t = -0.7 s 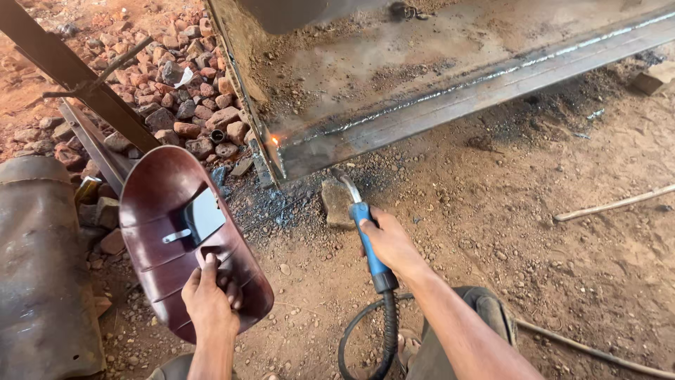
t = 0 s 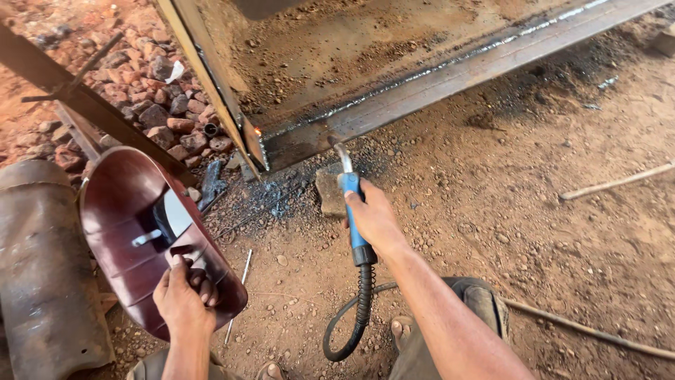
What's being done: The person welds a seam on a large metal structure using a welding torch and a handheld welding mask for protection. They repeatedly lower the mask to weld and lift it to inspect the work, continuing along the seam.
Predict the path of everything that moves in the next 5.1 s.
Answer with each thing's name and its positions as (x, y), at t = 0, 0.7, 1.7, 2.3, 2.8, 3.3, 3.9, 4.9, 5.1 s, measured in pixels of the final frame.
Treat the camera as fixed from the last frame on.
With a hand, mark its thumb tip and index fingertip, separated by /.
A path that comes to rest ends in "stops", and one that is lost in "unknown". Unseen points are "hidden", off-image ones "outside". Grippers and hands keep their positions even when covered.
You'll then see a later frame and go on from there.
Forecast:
maroon handheld welding mask: (160, 243) outside hidden hidden hidden hidden outside stops
blue-handled welding torch: (352, 198) (340, 229) (402, 293) hidden hidden (384, 303) (337, 261) (373, 200) (369, 200)
long thin dark metal rod: hidden hidden (235, 222) (235, 222) (255, 210) (216, 300) (185, 259) (249, 241) (248, 235)
left hand: (177, 259)/(190, 267) outside (193, 273)/(196, 271) (232, 238)/(233, 229) (231, 245)/(236, 240) (211, 337)/(211, 334) (156, 346)/(150, 348) (253, 254)/(263, 261) (255, 245)/(263, 247)
right hand: (348, 194)/(346, 185) (332, 230)/(329, 224) (392, 320)/(393, 295) unknown

